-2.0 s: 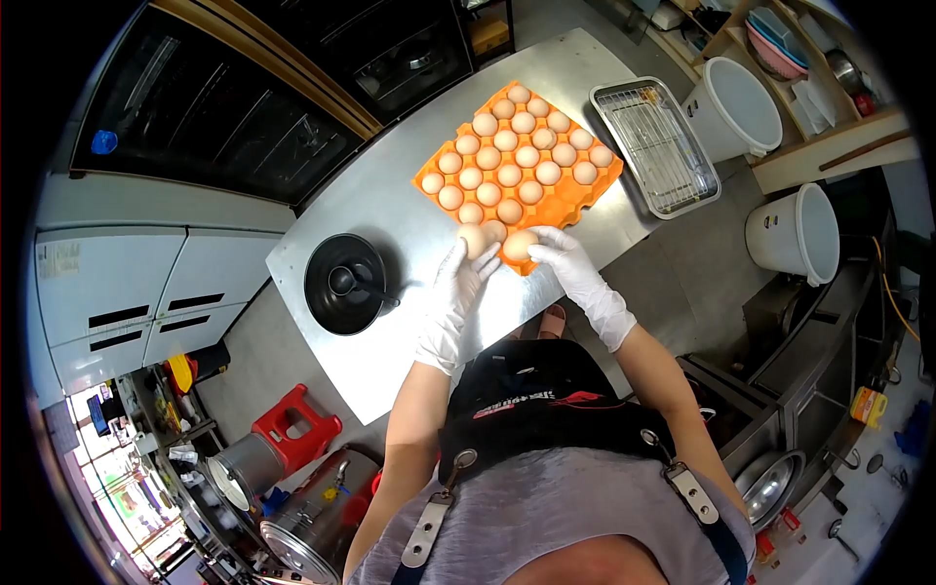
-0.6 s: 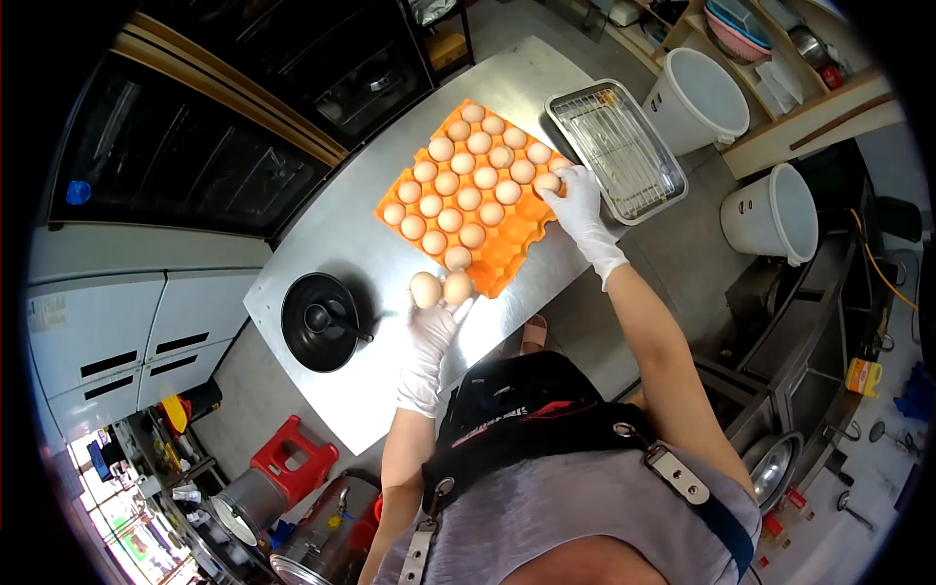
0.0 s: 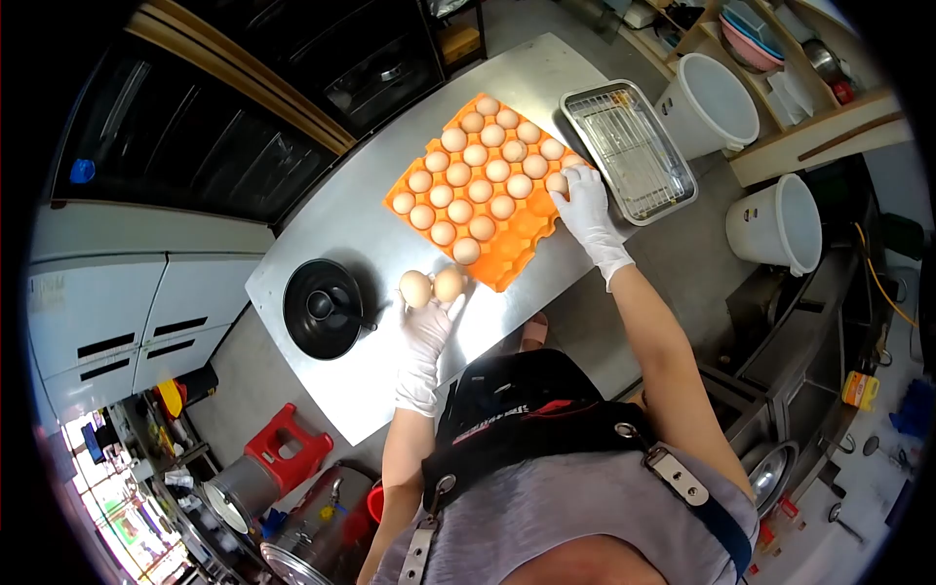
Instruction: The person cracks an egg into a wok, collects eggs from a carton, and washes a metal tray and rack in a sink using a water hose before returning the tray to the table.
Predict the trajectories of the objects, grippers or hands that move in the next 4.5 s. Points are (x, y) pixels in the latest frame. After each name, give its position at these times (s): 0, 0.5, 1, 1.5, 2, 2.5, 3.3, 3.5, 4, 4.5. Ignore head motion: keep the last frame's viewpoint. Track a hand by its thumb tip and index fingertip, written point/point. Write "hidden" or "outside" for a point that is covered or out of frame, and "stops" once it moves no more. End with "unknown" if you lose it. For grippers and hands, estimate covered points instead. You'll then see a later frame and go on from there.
brown egg: (415, 288) (389, 311) (390, 308) (431, 277) (616, 387) (605, 566) (592, 583) stops
brown egg: (449, 285) (421, 302) (423, 301) (465, 280) (622, 406) (593, 573) outside stops
pale brown egg: (467, 250) (459, 252) (458, 252) (509, 276) (623, 446) outside outside outside hidden hidden
left hand: (392, 288)/(430, 278) (368, 314)/(402, 298) (369, 311)/(402, 297) (407, 273)/(447, 267) (613, 374)/(627, 389) (613, 566)/(605, 565) (572, 580)/outside (570, 579)/outside (576, 574)/(599, 581) (579, 573)/(602, 578)
right hand: (556, 191)/(564, 172) (474, 261)/(462, 242) (470, 259)/(464, 233) (530, 276)/(508, 257) (629, 454)/(628, 430) outside (561, 584)/outside outside stops

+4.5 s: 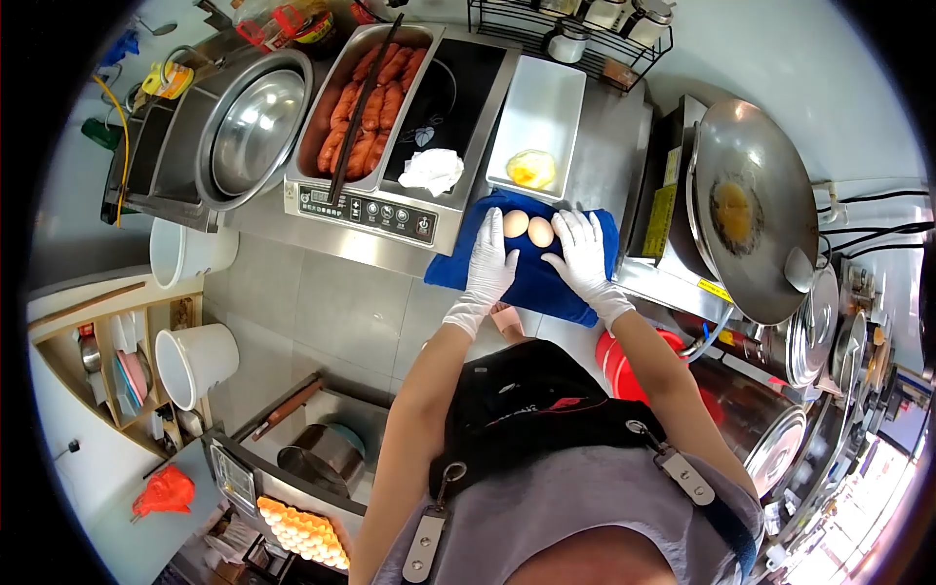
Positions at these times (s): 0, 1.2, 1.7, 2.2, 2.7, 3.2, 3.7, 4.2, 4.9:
light brown egg: (306, 555) (306, 555) (306, 555) (306, 555) (306, 555) (305, 554) (294, 569) (288, 494) (530, 370)
left hand: (516, 251)/(496, 210) (335, 565)/(334, 569) (352, 582)/(348, 583) (337, 564)/(330, 560) (338, 565)/(331, 566) (300, 560)/(310, 565) (291, 577)/(291, 568) (277, 513)/(277, 488) (538, 388)/(542, 372)
right hand: (548, 257)/(557, 216) (315, 488)/(310, 487) (300, 539)/(294, 539) (312, 547)/(307, 547) (310, 538)/(307, 536) (311, 525)/(308, 525) (309, 504)/(308, 502) (313, 495)/(296, 479) (565, 422)/(583, 381)

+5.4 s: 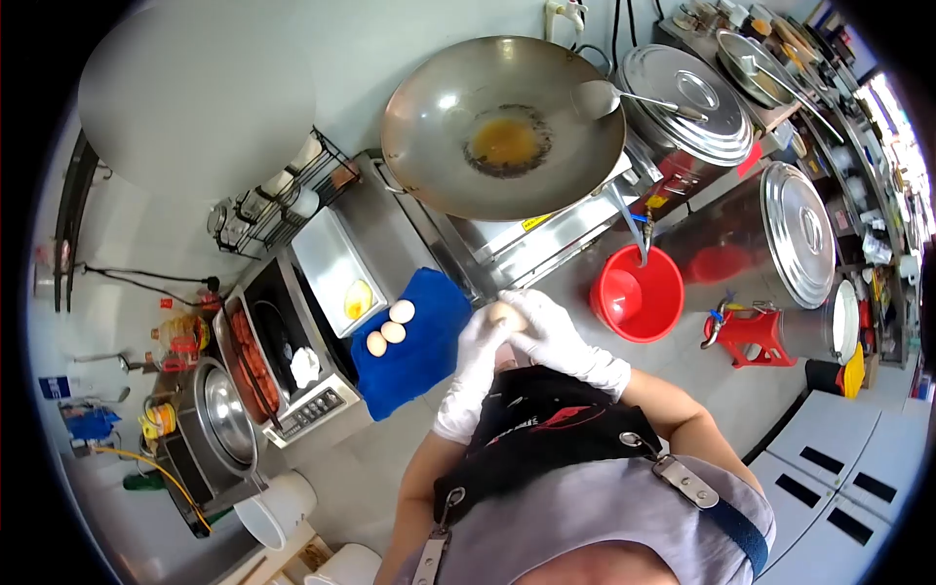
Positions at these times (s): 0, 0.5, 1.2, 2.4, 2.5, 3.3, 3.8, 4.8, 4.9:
light brown egg: (505, 316) (616, 172) (611, 138) (512, 116) (511, 117) (509, 120) (502, 114) (490, 108) (488, 107)
left hand: (506, 320)/(504, 306) (437, 266)/(453, 260) (490, 155)/(490, 137) (502, 118)/(506, 100) (501, 118)/(505, 98) (495, 124)/(501, 106) (488, 122)/(496, 104) (485, 118)/(482, 97) (485, 115)/(483, 96)
right hand: (508, 336)/(507, 295) (606, 185)/(626, 160) (619, 141)/(613, 130) (509, 108)/(503, 117) (508, 109)/(502, 118) (505, 115)/(504, 123) (500, 115)/(504, 120) (499, 107)/(503, 106) (498, 106)/(503, 104)

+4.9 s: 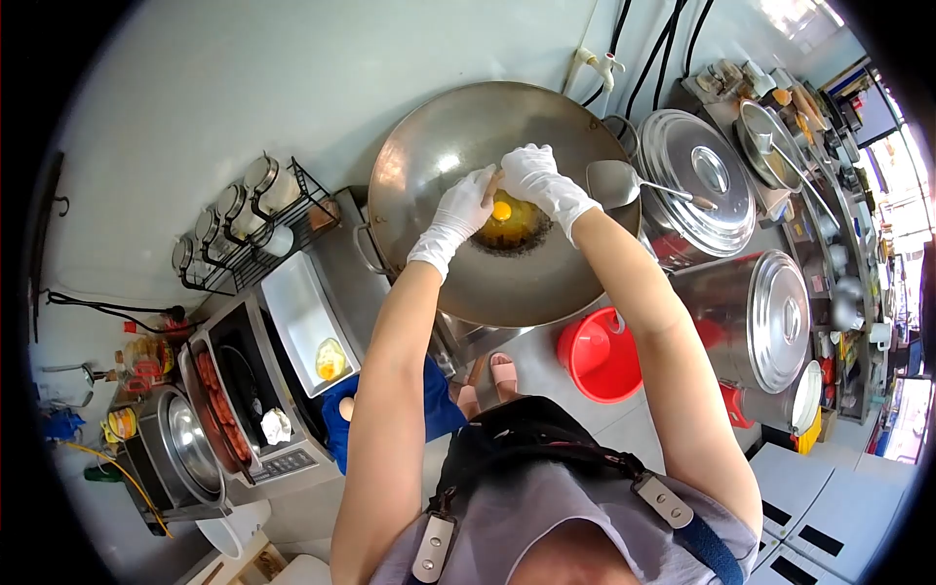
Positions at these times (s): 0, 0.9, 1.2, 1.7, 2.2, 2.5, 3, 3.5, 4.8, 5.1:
light brown egg: (496, 178) (515, 184) (522, 185) (503, 182) (492, 184) (496, 182) (504, 171) (494, 179) (342, 425) (342, 425)
left hand: (491, 190)/(493, 165) (500, 182)/(511, 161) (509, 184)/(520, 162) (495, 191)/(483, 163) (492, 198)/(478, 171) (492, 191)/(481, 165) (496, 193)/(488, 164) (496, 190)/(486, 168) (363, 432)/(321, 437) (363, 470)/(352, 473)
right hand: (508, 181)/(513, 177) (522, 187)/(522, 185) (526, 188)/(521, 187) (519, 185)/(513, 169) (515, 182)/(491, 166) (521, 178)/(497, 155) (522, 170)/(522, 142) (511, 178)/(494, 176) (423, 433)/(398, 424) (403, 429)/(392, 418)

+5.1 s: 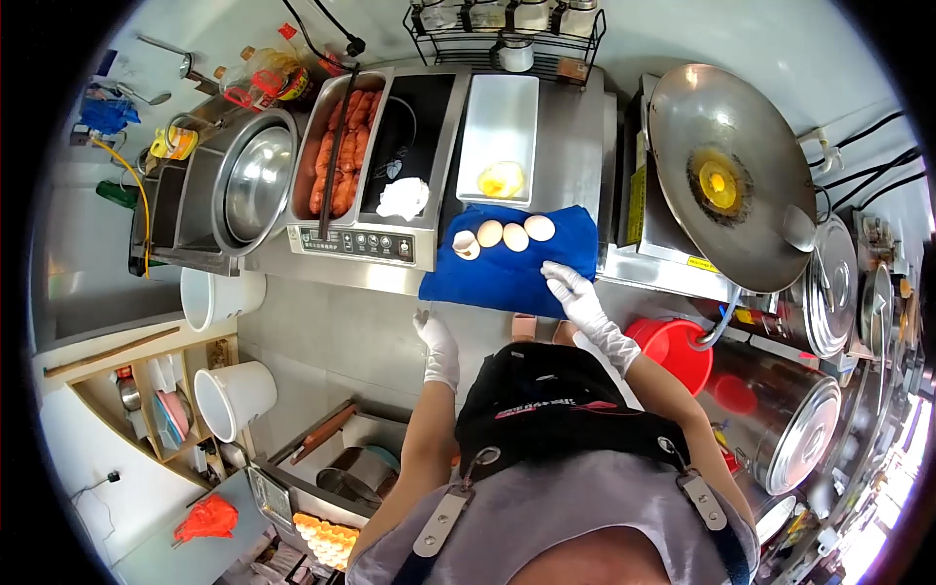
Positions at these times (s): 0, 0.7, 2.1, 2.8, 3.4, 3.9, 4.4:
blue cloth: (510, 260) (517, 263) (529, 261) (535, 262) (528, 262) (532, 274) (532, 274)
left hand: (437, 306)/(418, 303) (447, 300)/(447, 297) (433, 274)/(455, 267) (453, 284)/(462, 280) (439, 286)/(436, 283) (438, 294)/(428, 282) (496, 301)/(499, 284)
right hand: (549, 284)/(543, 267) (488, 299)/(473, 281) (461, 284)/(454, 289) (465, 291)/(467, 286) (529, 299)/(531, 282) (591, 334)/(599, 310) (635, 388)/(640, 380)

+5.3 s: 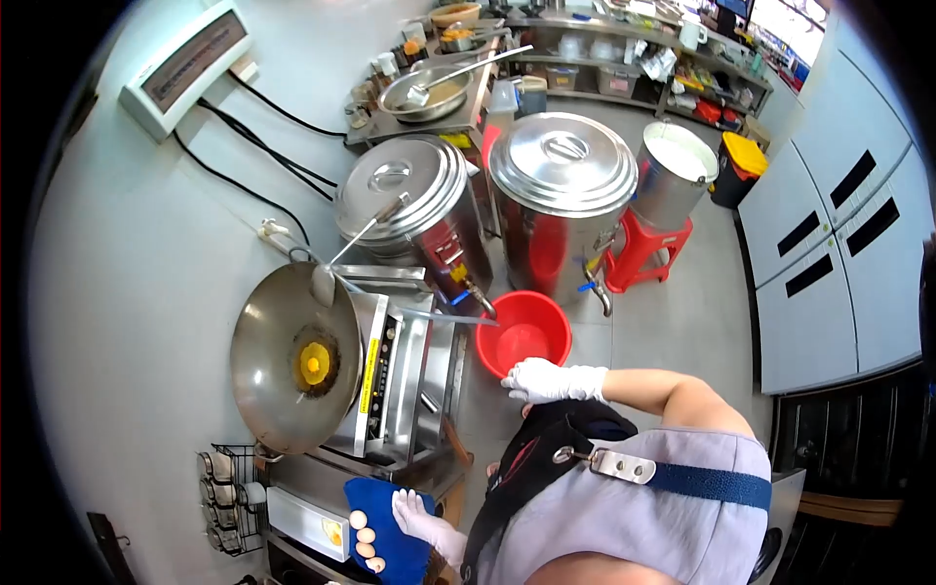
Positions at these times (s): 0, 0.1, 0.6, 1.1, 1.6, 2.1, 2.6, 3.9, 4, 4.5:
left hand: (396, 503)/(396, 492) (403, 494)/(402, 484) (406, 491)/(404, 476) (389, 518)/(387, 504) (358, 553)/(358, 543) (347, 581)/(344, 570) (337, 574)/(336, 563) (683, 255)/(683, 253) (704, 247)/(704, 247) (764, 192)/(765, 193)
right hand: (513, 394)/(513, 387) (515, 389)/(514, 381) (521, 392)/(514, 382) (498, 405)/(498, 396) (458, 444)/(457, 432) (427, 485)/(424, 474) (424, 479)/(421, 467) (737, 331)/(738, 322) (748, 321)/(748, 312) (788, 272)/(789, 269)

